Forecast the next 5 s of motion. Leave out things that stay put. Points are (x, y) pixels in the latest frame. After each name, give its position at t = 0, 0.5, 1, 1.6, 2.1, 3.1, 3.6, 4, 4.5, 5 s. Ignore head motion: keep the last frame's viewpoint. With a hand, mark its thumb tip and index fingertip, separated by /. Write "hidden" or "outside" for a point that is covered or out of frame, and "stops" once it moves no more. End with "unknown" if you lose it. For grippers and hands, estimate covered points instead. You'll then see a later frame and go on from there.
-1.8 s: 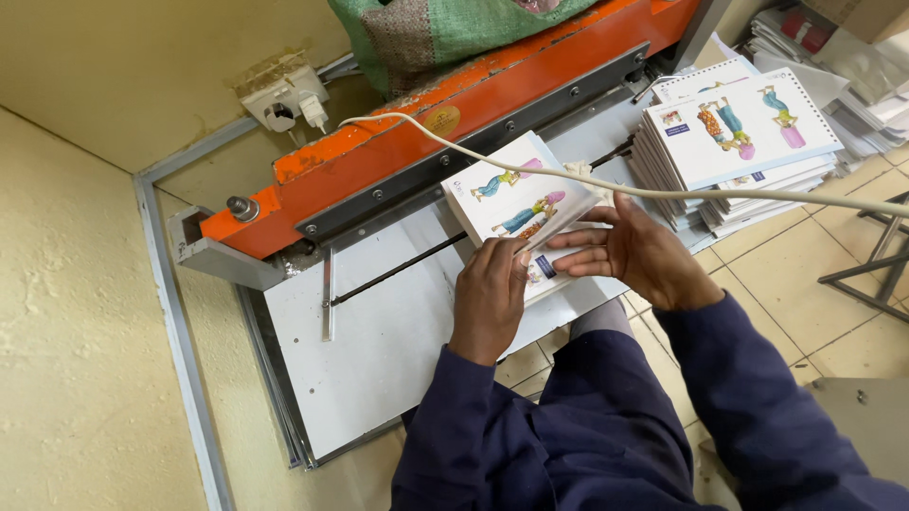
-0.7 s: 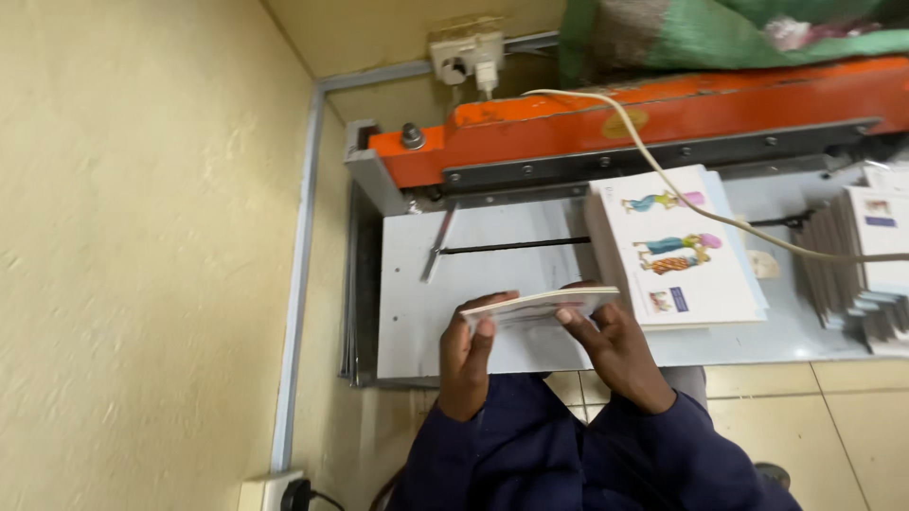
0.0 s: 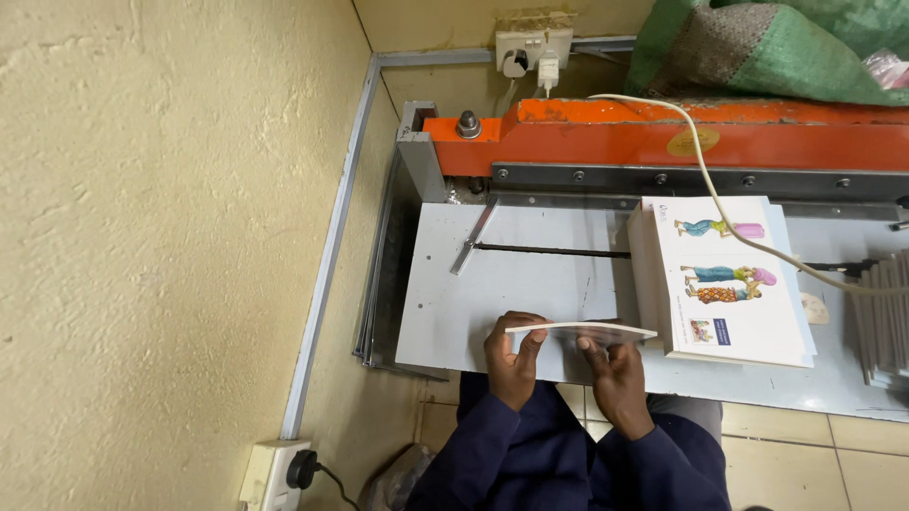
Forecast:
illustrated white booklet: (579, 334) (552, 302) (548, 254) (543, 241) (544, 234) (547, 235) (545, 236) (557, 289) (707, 315) outside
left hand: (541, 327)/(539, 326) (528, 302)/(518, 292) (511, 248)/(499, 249) (499, 268)/(493, 250) (499, 264)/(493, 245) (501, 264)/(493, 246) (499, 265)/(494, 245) (514, 315)/(511, 296) (641, 378)/(639, 355) (541, 295)/(550, 301)
right hand: (582, 338)/(583, 330) (580, 339)/(579, 325) (588, 297)/(588, 279) (581, 278)/(587, 254) (580, 274)/(585, 247) (578, 273)/(585, 244) (578, 274)/(584, 243) (595, 329)/(597, 295) (716, 403)/(719, 439) outside

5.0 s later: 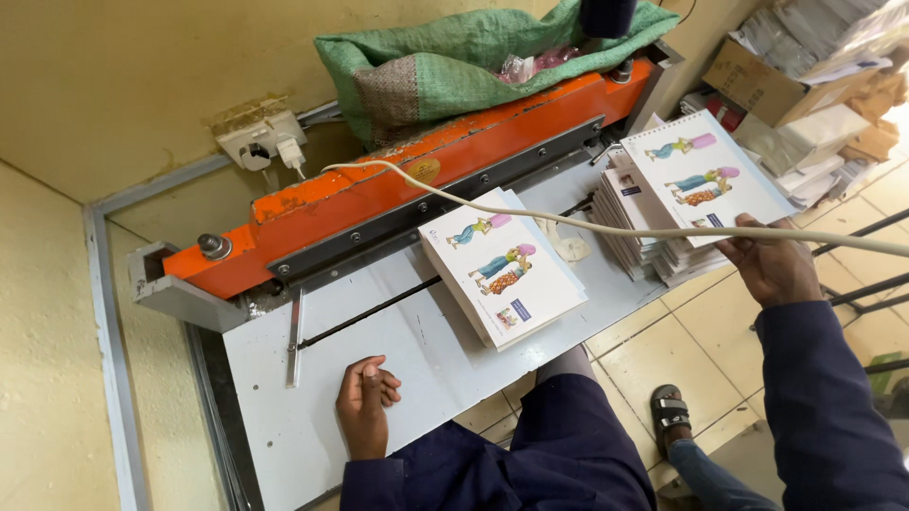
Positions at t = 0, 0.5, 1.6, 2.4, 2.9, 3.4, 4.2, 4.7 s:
illustrated white booklet: (704, 176) (695, 180) (689, 189) stops
illustrated white booklet: (504, 265) (504, 265) (501, 257) (498, 247) (506, 259) stops
left hand: (370, 367)/(385, 363) (374, 364)/(387, 359) (540, 336)/(527, 305) (521, 297)/(524, 287) (541, 320)/(526, 297) (522, 306)/(520, 294) (520, 313)/(517, 297) (526, 316)/(519, 299)
right hand: (741, 225)/(765, 227) (734, 214)/(732, 219) (544, 320)/(543, 307) (550, 319)/(548, 291) (557, 306)/(566, 309) (550, 315)/(554, 285) (571, 300)/(597, 275) (563, 300)/(568, 304)

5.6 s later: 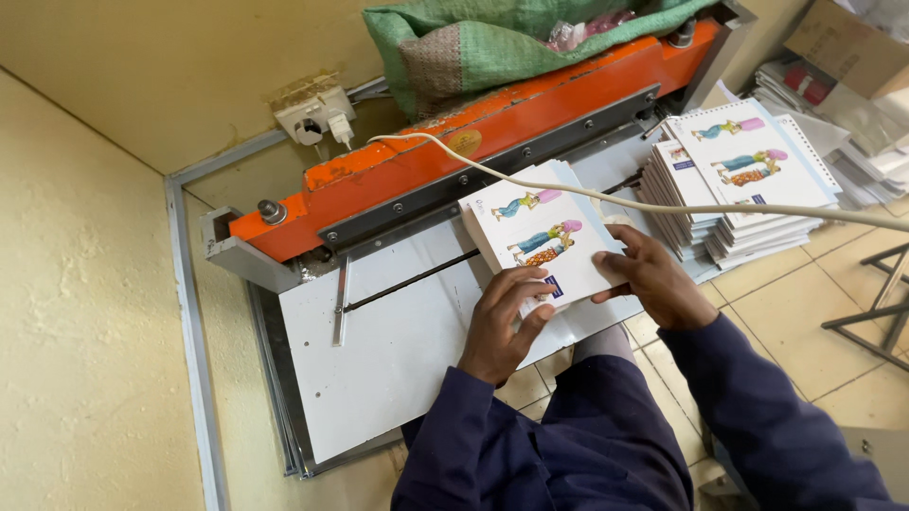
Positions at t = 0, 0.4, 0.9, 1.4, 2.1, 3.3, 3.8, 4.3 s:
illustrated white booklet: (547, 237) (450, 349) (427, 349) (438, 351) (437, 356) (397, 282) stops
left hand: (549, 306)/(553, 290) (418, 346)/(417, 320) (397, 366)/(384, 337) (403, 370)/(401, 363) (417, 368)/(407, 369) (377, 333)/(366, 322) (373, 324)/(361, 311) (372, 322)/(361, 309)
right hand: (595, 254)/(585, 236) (507, 373)/(503, 361) (443, 353)/(435, 326) (450, 359)/(448, 342) (460, 357)/(458, 339) (443, 299)/(437, 295) (438, 291)/(434, 288) (437, 288)/(432, 287)

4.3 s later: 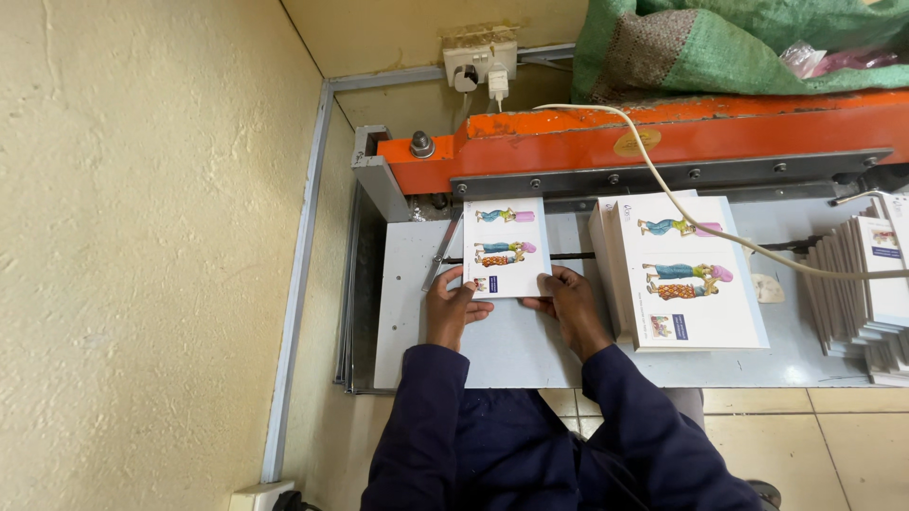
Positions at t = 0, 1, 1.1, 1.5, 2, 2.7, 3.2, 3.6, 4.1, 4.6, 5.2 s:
illustrated white booklet: (507, 248) (507, 248) (507, 248) (517, 301) (567, 324) outside outside outside stops
illustrated white booklet: (689, 273) (689, 273) (689, 273) (689, 273) (689, 273) (689, 273) (689, 273) (689, 273) (689, 273) (686, 267) (688, 253)
left hand: (469, 284)/(460, 267) (469, 283)/(461, 267) (468, 284)/(460, 267) (475, 328)/(473, 314) (525, 351)/(517, 323) (505, 309)/(511, 302) (497, 319)/(506, 315) (498, 320)/(506, 316) (663, 342)/(669, 314) (699, 363)/(694, 321) (698, 309)/(698, 302)
right hand: (543, 276)/(536, 273) (542, 276)/(537, 272) (544, 273)/(537, 271) (558, 337)/(552, 321) (624, 391)/(612, 364) outside outside outside (726, 358)/(723, 322) (728, 349)/(726, 336) (720, 355)/(728, 325)

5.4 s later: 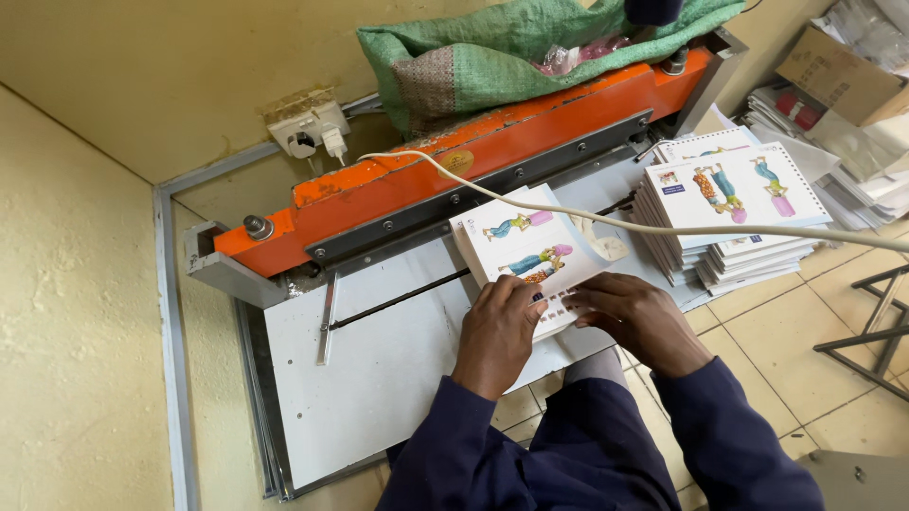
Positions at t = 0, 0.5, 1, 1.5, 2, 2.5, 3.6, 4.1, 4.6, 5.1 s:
illustrated white booklet: (528, 247) (524, 245) (535, 252) (530, 249) (536, 259) (532, 256) (444, 373) (414, 364) (436, 378) (435, 382)
left hand: (543, 300)/(540, 289) (535, 302)/(534, 288) (539, 307)/(537, 292) (532, 304)/(532, 290) (539, 315)/(531, 295) (544, 318)/(533, 294) (400, 386)/(399, 355) (373, 401)/(376, 370) (389, 406)/(380, 386) (400, 393)/(402, 392)
right hand: (570, 322)/(569, 303) (601, 287)/(614, 267) (571, 321)/(575, 305) (592, 304)/(612, 270) (581, 313)/(588, 309) (578, 291)/(583, 294) (499, 397)/(493, 365) (435, 367)/(433, 352) (432, 383)/(428, 378) (438, 378)/(432, 373)

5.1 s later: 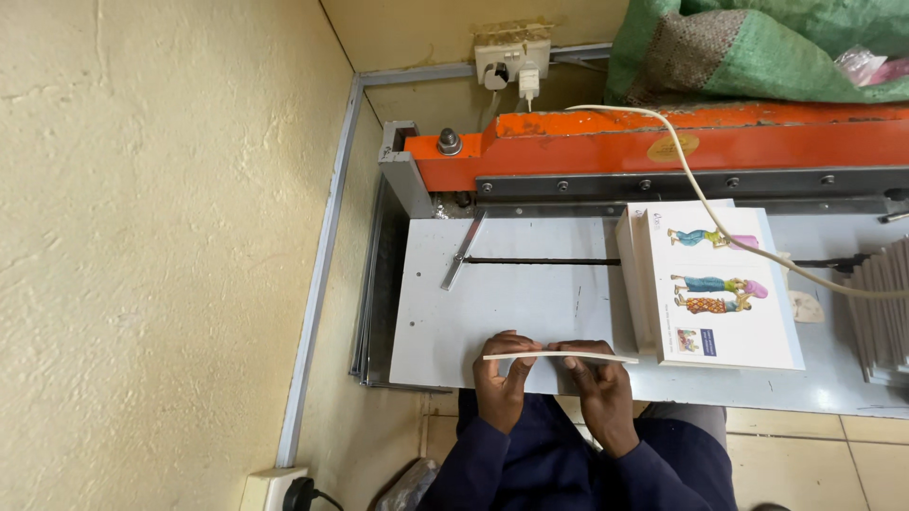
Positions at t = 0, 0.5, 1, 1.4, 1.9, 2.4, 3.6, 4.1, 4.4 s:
illustrated white booklet: (558, 356) (535, 299) (532, 263) (526, 256) (527, 255) (527, 254) (542, 252) (529, 316) (633, 307)
left hand: (532, 351)/(531, 351) (520, 314)/(514, 298) (495, 297)/(491, 286) (486, 286)/(478, 265) (488, 287)/(480, 263) (488, 286)/(481, 261) (508, 285)/(491, 260) (509, 368)/(497, 328) (537, 351)/(553, 329)
right hand: (567, 354)/(559, 347) (582, 352)/(579, 332) (573, 299)/(569, 282) (566, 287)/(572, 265) (567, 285)/(573, 262) (568, 286)/(573, 262) (578, 281)/(580, 259) (576, 378)/(579, 351) (700, 377)/(708, 378)

